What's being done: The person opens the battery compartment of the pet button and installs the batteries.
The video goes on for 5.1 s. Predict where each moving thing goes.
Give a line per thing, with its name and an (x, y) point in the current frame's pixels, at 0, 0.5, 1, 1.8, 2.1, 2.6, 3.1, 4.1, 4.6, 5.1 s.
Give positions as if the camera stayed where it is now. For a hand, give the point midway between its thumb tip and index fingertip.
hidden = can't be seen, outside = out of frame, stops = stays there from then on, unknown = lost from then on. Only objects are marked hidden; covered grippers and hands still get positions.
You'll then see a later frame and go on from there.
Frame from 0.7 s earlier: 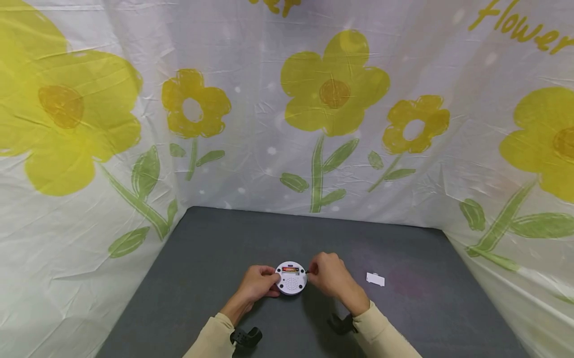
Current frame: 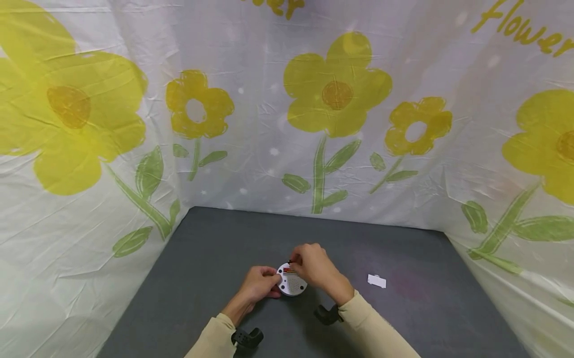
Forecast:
red and orange battery: (291, 262) hidden hidden hidden hidden hidden hidden (293, 274) stops
right hand: (286, 264) (281, 268) (283, 271) (286, 274) (285, 272) (286, 269) (289, 268) (359, 251) (367, 268) (369, 279)

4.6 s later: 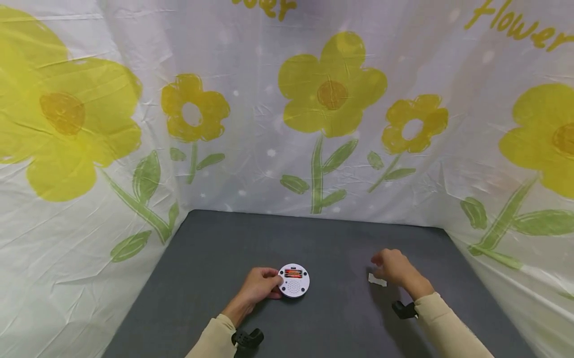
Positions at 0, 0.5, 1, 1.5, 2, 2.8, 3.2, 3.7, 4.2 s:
white battery cover: (378, 279) (376, 277) (369, 272) (348, 256) (326, 248) (296, 261) (292, 268) stops
right hand: (367, 267) (369, 278) (363, 273) (341, 256) (321, 251) (290, 262) (285, 269) (284, 269) (288, 265)

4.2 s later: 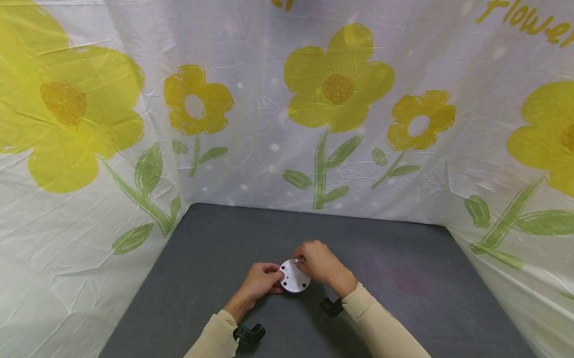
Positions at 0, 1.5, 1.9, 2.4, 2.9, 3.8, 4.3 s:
round white and blue pet button: (294, 275) (295, 277) (295, 276) (295, 276) (298, 270) (305, 251) (306, 267)
left hand: (278, 273) (279, 273) (280, 273) (280, 272) (283, 265) (287, 251) (291, 265)
right hand: (290, 260) (298, 262) (307, 268) (305, 280) (305, 274) (311, 253) (311, 266)

